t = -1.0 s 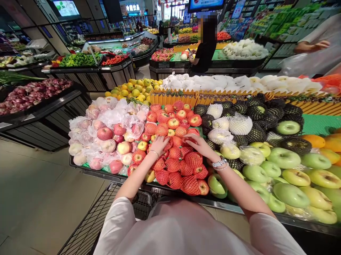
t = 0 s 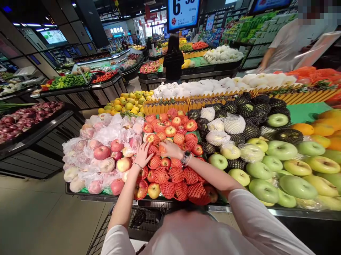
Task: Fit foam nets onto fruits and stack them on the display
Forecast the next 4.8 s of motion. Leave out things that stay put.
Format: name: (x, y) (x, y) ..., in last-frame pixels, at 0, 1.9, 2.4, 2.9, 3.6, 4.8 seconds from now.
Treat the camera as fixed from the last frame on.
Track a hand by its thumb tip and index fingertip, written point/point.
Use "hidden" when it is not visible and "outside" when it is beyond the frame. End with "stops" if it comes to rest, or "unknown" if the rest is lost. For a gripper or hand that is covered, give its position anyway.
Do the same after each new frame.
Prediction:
red apple in red foam net: (153, 150) (150, 148) (152, 155) (146, 169) (148, 168) (147, 145)

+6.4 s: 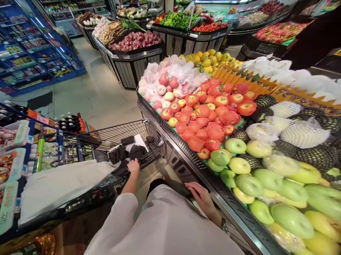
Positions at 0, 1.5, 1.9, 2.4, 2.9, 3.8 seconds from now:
black foam net: hidden hidden hidden hidden (145, 174) (179, 155)
left hand: (139, 163)/(136, 162) (150, 197)/(148, 196) (154, 202)/(152, 202) (158, 187)/(154, 185) (144, 176)/(140, 176) (176, 153)/(172, 155)
right hand: (191, 189)/(185, 187) (224, 211)/(216, 209) (226, 212)/(218, 209) (223, 208)/(215, 204) (215, 202)/(208, 199) (235, 203)/(223, 197)

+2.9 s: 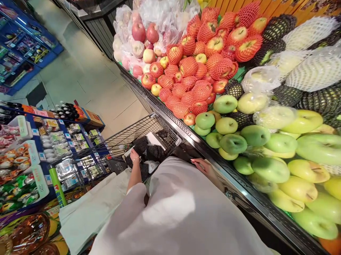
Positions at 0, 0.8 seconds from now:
black foam net: (140, 147) (162, 125)
left hand: (139, 148)/(136, 149) (157, 124)/(155, 126)
right hand: (195, 162)/(191, 160) (208, 161)/(200, 157)

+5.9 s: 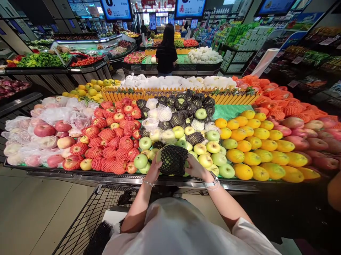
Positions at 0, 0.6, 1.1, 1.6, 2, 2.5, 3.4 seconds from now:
black foam net: (174, 160) (165, 160) (163, 157) (172, 157) (170, 160) (180, 166) (174, 168)
green apple: (173, 161) (166, 161) (166, 157) (172, 158) (170, 160) (179, 166) (174, 168)
left hand: (162, 160)/(162, 149) (154, 155)/(161, 153) (153, 152)/(160, 151) (160, 157)/(165, 155) (158, 156)/(164, 153) (178, 170)/(171, 154) (164, 165)/(166, 159)

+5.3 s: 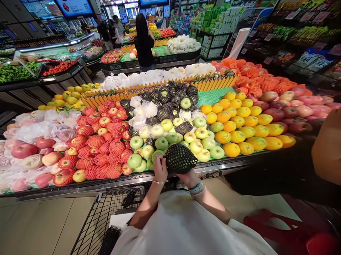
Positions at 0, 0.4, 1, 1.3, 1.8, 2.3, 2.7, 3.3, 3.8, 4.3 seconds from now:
black foam net: (180, 159) (178, 159) (168, 168) (168, 166) (174, 173) (170, 162) (169, 158) (162, 158) (164, 151) (171, 154)
green apple: (180, 159) (178, 159) (168, 164) (169, 163) (174, 172) (168, 163) (168, 158) (160, 157) (167, 149) (171, 154)
left hand: (165, 157)/(164, 158) (161, 160)/(163, 150) (163, 167)/(156, 153) (163, 165)/(158, 153) (167, 176)/(169, 160) (156, 156)/(165, 155) (154, 155)/(160, 153) (148, 155)/(156, 152) (153, 151)/(155, 149) (164, 154)/(160, 156)

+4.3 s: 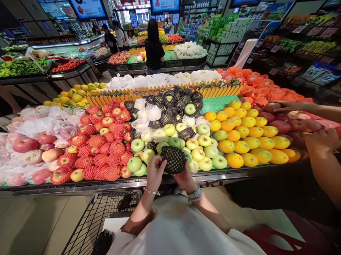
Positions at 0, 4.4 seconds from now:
black foam net: (173, 160) (180, 126)
green apple: (173, 160) (182, 124)
left hand: (166, 160)/(161, 162) (96, 222)/(101, 219)
right hand: (185, 158)/(172, 155) (181, 123)/(192, 117)

